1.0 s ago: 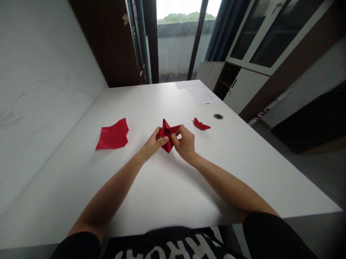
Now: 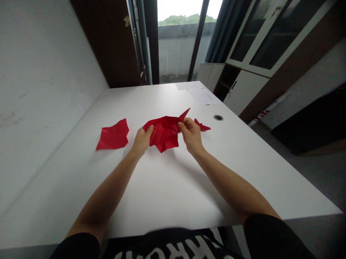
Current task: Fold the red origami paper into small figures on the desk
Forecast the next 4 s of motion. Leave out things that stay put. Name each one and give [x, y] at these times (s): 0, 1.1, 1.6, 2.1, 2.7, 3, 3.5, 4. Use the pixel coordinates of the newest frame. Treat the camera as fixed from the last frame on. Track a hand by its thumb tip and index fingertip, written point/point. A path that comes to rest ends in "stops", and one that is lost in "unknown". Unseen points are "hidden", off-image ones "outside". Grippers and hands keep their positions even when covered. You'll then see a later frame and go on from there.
red origami paper: [164, 133] [165, 128] [153, 131] [125, 134] [117, 135] [117, 137] [105, 138] [105, 138]
red origami paper: [202, 127] [202, 127] [202, 127] [202, 127] [202, 127] [202, 127] [190, 124] [159, 134]
left hand: [154, 124]/[157, 129] [148, 124]/[153, 126] [142, 125]/[145, 126] [105, 131]/[109, 133] [125, 133]/[121, 129] [127, 136]/[122, 129] [134, 130]/[135, 127] [159, 132]/[160, 128]
right hand: [178, 122]/[178, 124] [181, 122]/[184, 126] [171, 129]/[174, 131] [150, 126]/[154, 129] [134, 134]/[135, 138] [165, 128]/[165, 129] [190, 130]/[191, 129] [161, 141]/[160, 142]

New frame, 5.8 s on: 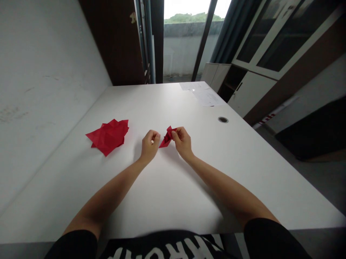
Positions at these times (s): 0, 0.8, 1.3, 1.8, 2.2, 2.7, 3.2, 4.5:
red origami paper: hidden [171, 132] [160, 133] [163, 132] [165, 132] [164, 134] [162, 135] [170, 135]
left hand: [160, 135]/[159, 138] [164, 137]/[162, 141] [160, 134]/[161, 136] [166, 139]/[165, 139] [159, 138]/[160, 135] [163, 135]/[164, 135] [163, 138]/[162, 135] [161, 134]/[162, 137]

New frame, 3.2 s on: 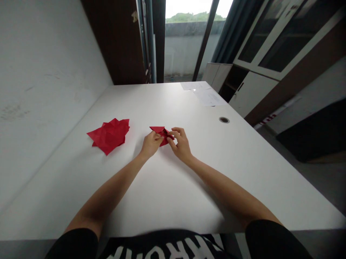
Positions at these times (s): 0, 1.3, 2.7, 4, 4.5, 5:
red origami paper: [163, 135] [170, 135] [168, 133] [165, 131] [163, 130] [170, 137]
left hand: [164, 137]/[163, 135] [161, 134]/[163, 137] [169, 140]/[165, 137] [156, 127]/[157, 130] [150, 125]/[151, 129] [161, 136]/[156, 128]
right hand: [169, 138]/[169, 134] [170, 137]/[170, 132] [169, 136]/[172, 139] [178, 132]/[180, 132] [181, 130]/[181, 132] [183, 130]/[185, 132]

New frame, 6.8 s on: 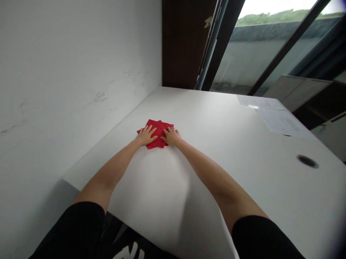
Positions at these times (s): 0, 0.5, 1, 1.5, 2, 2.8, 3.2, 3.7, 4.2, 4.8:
red origami paper: [157, 133] [155, 130] [150, 129] [150, 129] [150, 129] [150, 129] [151, 127] [185, 153] [197, 164] [198, 164]
left hand: [157, 136]/[156, 128] [160, 137]/[160, 129] [170, 140]/[170, 133] [190, 164]/[192, 149] [187, 165]/[188, 149] [179, 152]/[179, 144] [151, 139]/[151, 136] [194, 166]/[195, 164] [196, 175]/[197, 165] [193, 170]/[193, 158]
right hand: [161, 136]/[163, 128] [164, 139]/[167, 131] [196, 156]/[195, 144] [206, 170]/[209, 154] [205, 176]/[206, 158] [213, 167]/[210, 163] [216, 165]/[213, 165] [221, 164]/[220, 152] [217, 173]/[211, 171] [207, 170]/[206, 155]

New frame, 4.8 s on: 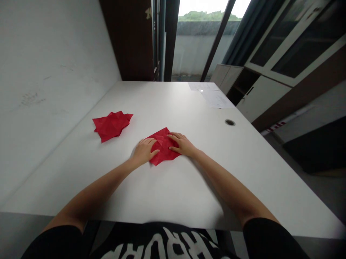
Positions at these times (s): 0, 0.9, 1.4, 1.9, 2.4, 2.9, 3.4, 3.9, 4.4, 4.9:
red origami paper: [162, 145] [162, 137] [163, 141] [166, 138] [165, 137] [165, 141] [164, 142] [165, 143] [163, 137] [162, 135]
left hand: [159, 151]/[159, 142] [155, 138]/[158, 134] [158, 134]/[159, 133] [158, 135]/[158, 133] [152, 132]/[152, 128] [167, 150]/[170, 143] [158, 144]/[165, 146] [161, 149]/[164, 148] [160, 144]/[163, 143] [159, 143]/[162, 144]
right hand: [170, 148]/[167, 136] [176, 136]/[171, 130] [175, 135]/[177, 133] [177, 131]/[179, 130] [177, 134]/[180, 135] [178, 136]/[177, 135] [176, 136]/[174, 136] [178, 139]/[172, 137] [174, 143]/[170, 143] [174, 140]/[174, 142]

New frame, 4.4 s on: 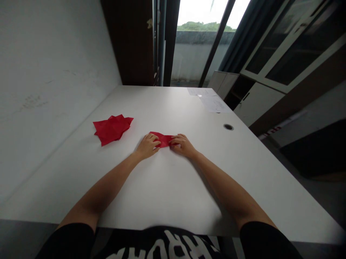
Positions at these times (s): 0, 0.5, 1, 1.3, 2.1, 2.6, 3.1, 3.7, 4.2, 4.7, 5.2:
red origami paper: [163, 140] [162, 139] [163, 140] [163, 140] [161, 139] [160, 140] [160, 144] [162, 142] [166, 139] [160, 138] [156, 152]
left hand: [160, 148]/[162, 146] [158, 147]/[162, 147] [161, 147]/[160, 148] [161, 147]/[163, 145] [164, 157]/[167, 145] [163, 149]/[166, 145] [147, 144]/[157, 138] [155, 139]/[160, 140] [156, 139]/[162, 134] [157, 138]/[157, 139] [156, 146]/[155, 148]
right hand: [174, 147]/[170, 146] [173, 144]/[173, 146] [173, 142]/[174, 143] [173, 142]/[173, 140] [176, 142]/[178, 139] [174, 143]/[172, 141] [172, 146]/[168, 142] [170, 144]/[166, 143] [170, 138]/[170, 138] [176, 137]/[172, 134] [166, 154]/[162, 154]

